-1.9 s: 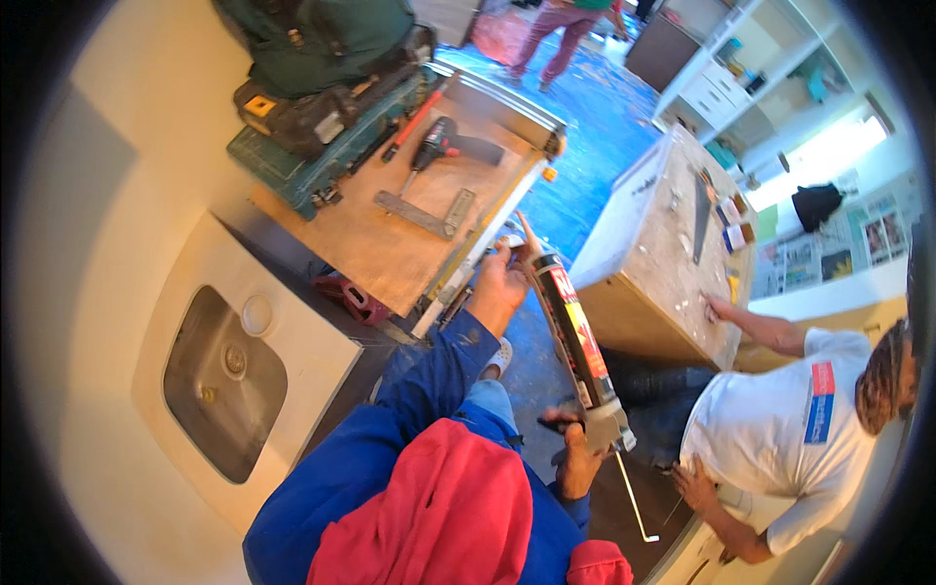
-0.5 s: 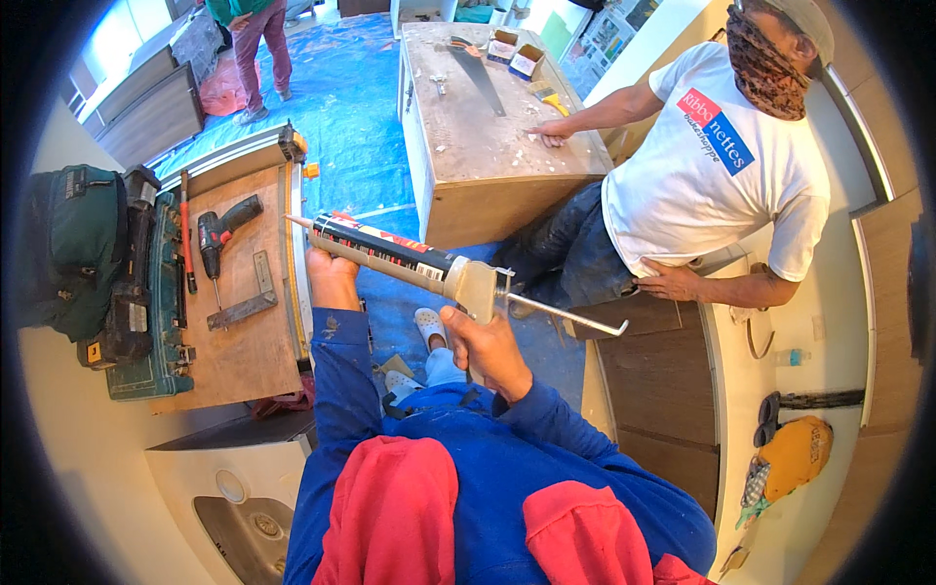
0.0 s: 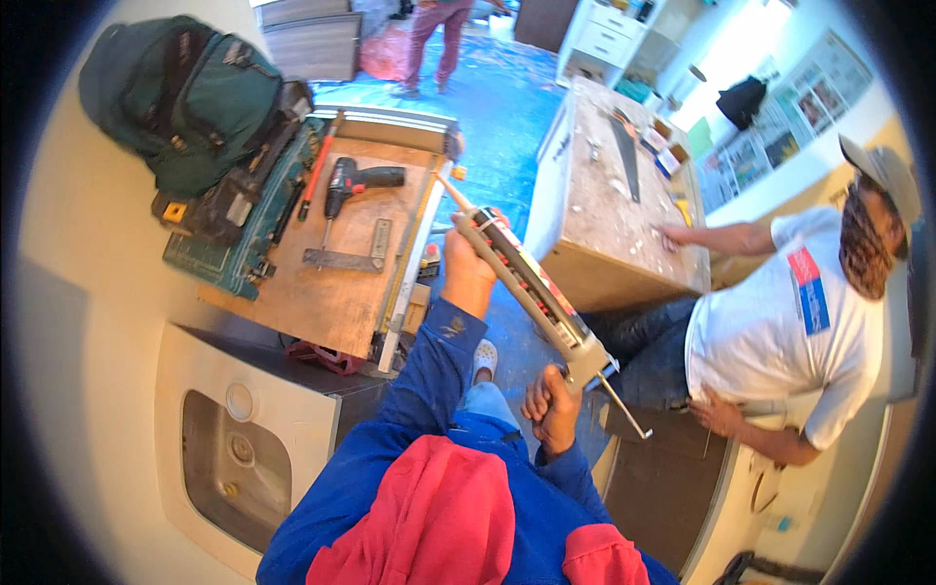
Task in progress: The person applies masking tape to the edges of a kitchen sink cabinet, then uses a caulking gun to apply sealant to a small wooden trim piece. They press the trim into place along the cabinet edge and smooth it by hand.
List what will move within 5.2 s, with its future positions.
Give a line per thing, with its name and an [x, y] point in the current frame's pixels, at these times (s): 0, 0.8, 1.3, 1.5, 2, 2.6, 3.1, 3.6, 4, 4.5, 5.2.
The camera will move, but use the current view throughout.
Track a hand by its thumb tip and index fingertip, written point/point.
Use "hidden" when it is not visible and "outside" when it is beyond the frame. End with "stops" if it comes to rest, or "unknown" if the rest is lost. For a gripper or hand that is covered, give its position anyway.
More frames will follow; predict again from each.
caulking gun with sealant cartridge: [535, 295] [532, 291] [528, 292] [537, 295] [534, 310] [528, 308] [523, 310] [518, 310] [521, 309] [518, 310] [509, 314]
small wooden trim piece: hidden hidden hidden hidden [391, 194] [389, 208] [387, 212] [382, 215] [383, 218] [378, 218] [369, 221]
left hand: [457, 206]/[479, 211] [444, 193]/[459, 194] [438, 199]/[457, 199] [442, 197]/[464, 198] [378, 206]/[394, 185] [376, 220]/[392, 201] [374, 224]/[392, 206] [372, 227]/[383, 210] [374, 230]/[385, 210] [368, 229]/[381, 214] [360, 231]/[371, 218]
right hand: [552, 371]/[542, 382] [548, 366]/[543, 384] [545, 371]/[538, 380] [561, 387]/[542, 385] [589, 404]/[571, 406] [584, 395]/[571, 407] [576, 399]/[570, 411] [571, 400]/[569, 409] [574, 398]/[572, 407] [574, 400]/[567, 399] [566, 399]/[565, 411]

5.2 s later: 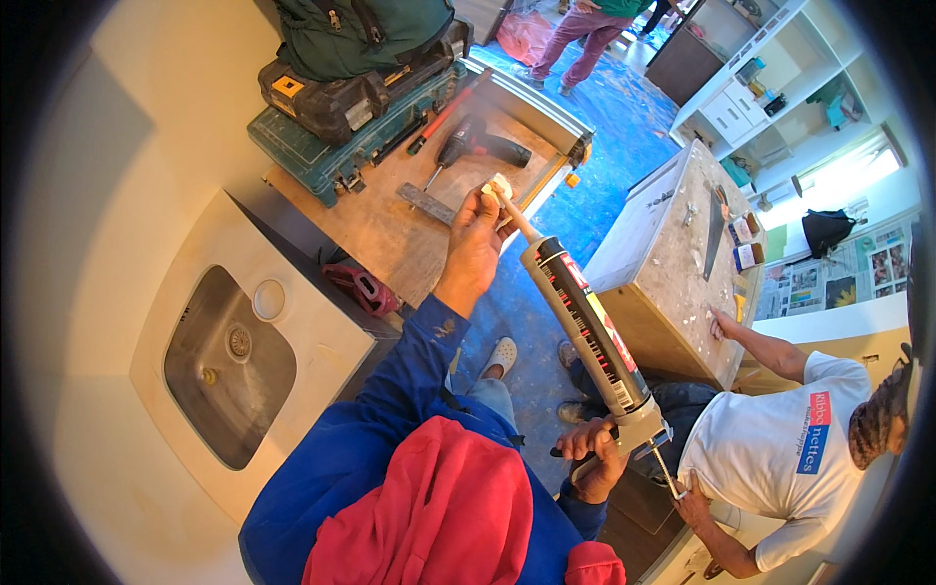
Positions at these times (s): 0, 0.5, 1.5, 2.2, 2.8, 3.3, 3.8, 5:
small wooden trim piece: [497, 189] [496, 191] [486, 202] [468, 197] [468, 204] stops
left hand: [486, 194]/[498, 187] [483, 193]/[497, 184] [472, 202]/[492, 190] [454, 201]/[475, 192] [453, 206]/[475, 196] [457, 209]/[484, 198] [457, 209]/[477, 203] [457, 209]/[476, 194]
right hand: [610, 432]/[600, 442] [608, 432]/[597, 430] [608, 436]/[601, 430] [608, 428]/[599, 429] [608, 425]/[599, 423] [604, 430]/[597, 428] stops

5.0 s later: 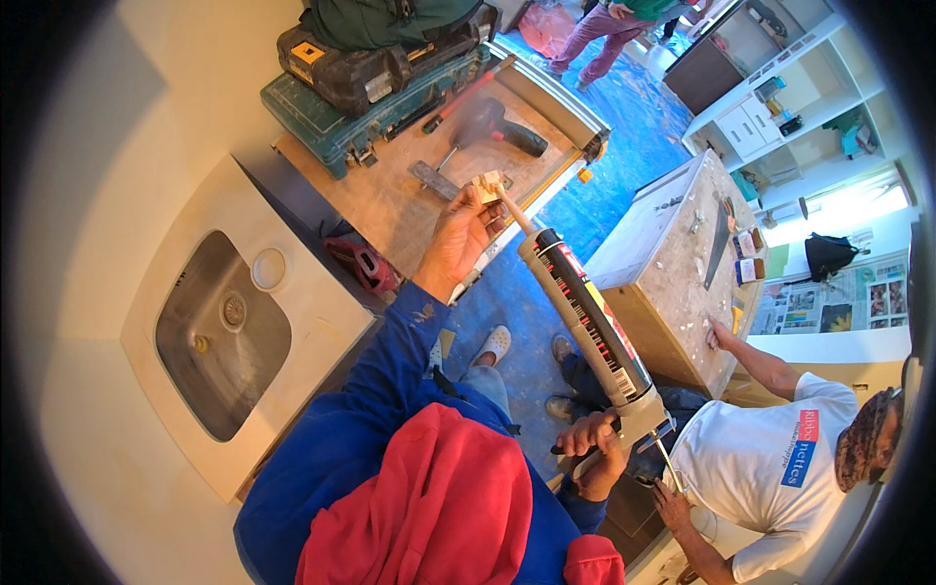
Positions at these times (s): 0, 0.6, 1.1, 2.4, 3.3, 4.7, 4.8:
small wooden trim piece: [488, 187] [485, 197] [480, 192] [471, 189] [469, 184] [459, 197] [460, 197]
left hand: [471, 191]/[491, 178] [470, 194]/[488, 185] [465, 191]/[485, 179] [467, 189]/[475, 177] [455, 185]/[467, 178] [451, 199]/[464, 182] [451, 202]/[462, 184]
right hand: [607, 430]/[601, 424] [609, 424]/[601, 428] [608, 424]/[599, 418] [606, 427]/[596, 421] [606, 429]/[595, 419] [617, 444]/[606, 436] [620, 446]/[609, 441]

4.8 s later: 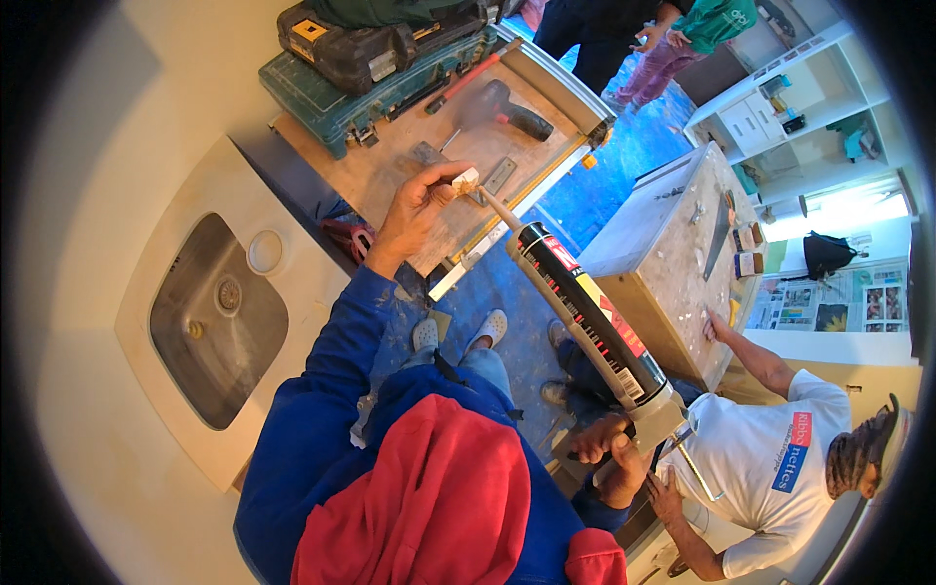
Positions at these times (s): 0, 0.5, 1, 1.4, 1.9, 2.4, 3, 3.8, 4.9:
caulking gun with sealant cartridge: [594, 322] [592, 323] [601, 337] [669, 385] [691, 348] [686, 325] [657, 330] [699, 352] [687, 324]
small wooden trim piece: [465, 180] [465, 185] [439, 184] [463, 207] [631, 333] [670, 455] [701, 485] [678, 470] [483, 279]
left hand: [456, 185]/[467, 167] [458, 193]/[467, 171] [437, 191]/[441, 172] [455, 211]/[461, 200] [623, 336]/[635, 327] [654, 472]/[682, 440] [681, 506]/[712, 459] [666, 492]/[686, 452] [474, 270]/[488, 274]
right hand: [623, 438]/[611, 432] [626, 436]/[607, 442] [625, 450]/[602, 436] [607, 461]/[617, 420] [607, 382]/[627, 373] [612, 381]/[622, 360] [611, 383]/[621, 358] [578, 387]/[603, 359] [590, 373]/[614, 359]

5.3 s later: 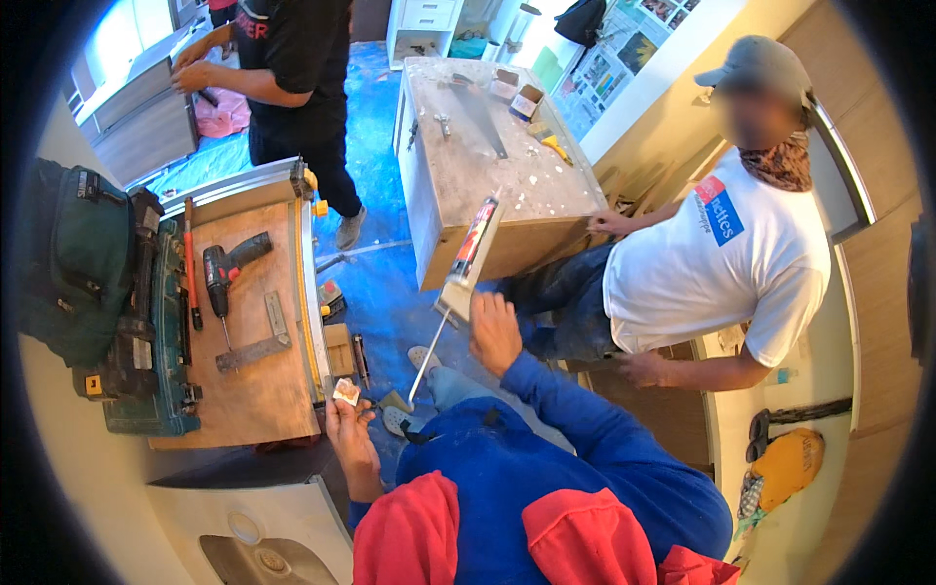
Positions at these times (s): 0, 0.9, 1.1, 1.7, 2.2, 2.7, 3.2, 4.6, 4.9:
caulking gun with sealant cartridge: [468, 260] [575, 198] [571, 196] [568, 193] [555, 204] stops
small wooden trim piece: [347, 392] [379, 395] [379, 413] [362, 444] [343, 469] [332, 478] [331, 477] [316, 480] [318, 480]
left hand: [338, 399]/[345, 387] [370, 408]/[377, 393] [374, 427]/[380, 413] [361, 459]/[363, 442] [351, 487]/[343, 467] [344, 497]/[334, 484] [343, 491]/[330, 485] [432, 489]/[431, 485] [432, 489]/[431, 486]
right hand: [478, 332]/[478, 305] [553, 209]/[566, 207] [544, 208]/[565, 206] [532, 203]/[547, 199] [359, 449]/[340, 436] [351, 477]/[325, 464] [342, 476]/[320, 463] [329, 479]/[307, 477] [329, 479]/[309, 478]

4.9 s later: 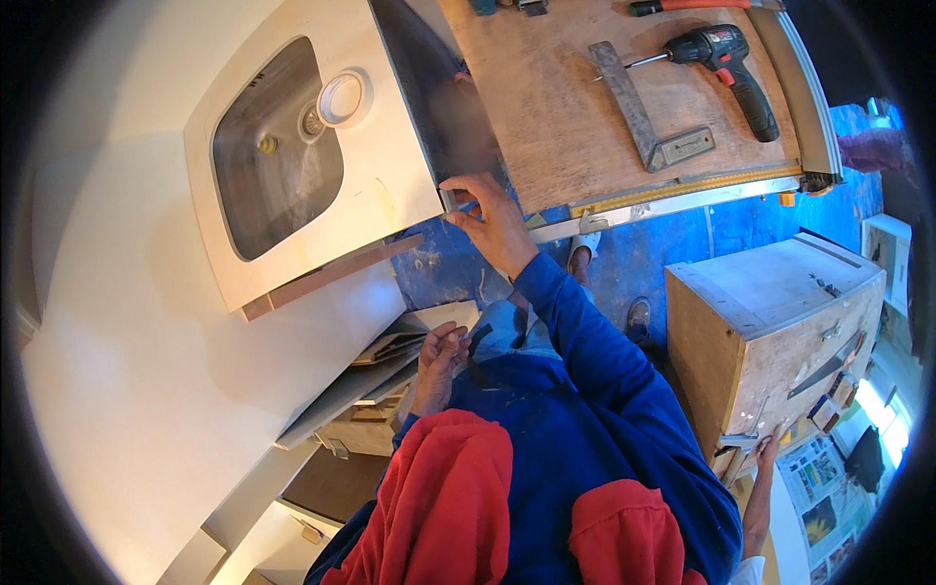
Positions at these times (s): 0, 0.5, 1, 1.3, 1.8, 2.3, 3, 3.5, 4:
left hand: [452, 336]/[453, 326] [454, 336]/[455, 325] [452, 335]/[454, 325] [450, 334]/[453, 326] [449, 336]/[452, 325] [448, 333]/[454, 323] [444, 333]/[449, 325] [415, 248]/[401, 223] [436, 225]/[438, 187]
right hand: [453, 217]/[449, 189] [452, 216]/[452, 197] [449, 217]/[455, 205] [448, 217]/[455, 208] [450, 217]/[454, 209] [450, 217]/[455, 209] [454, 223]/[453, 212] [451, 204]/[451, 193] [446, 210]/[442, 191]

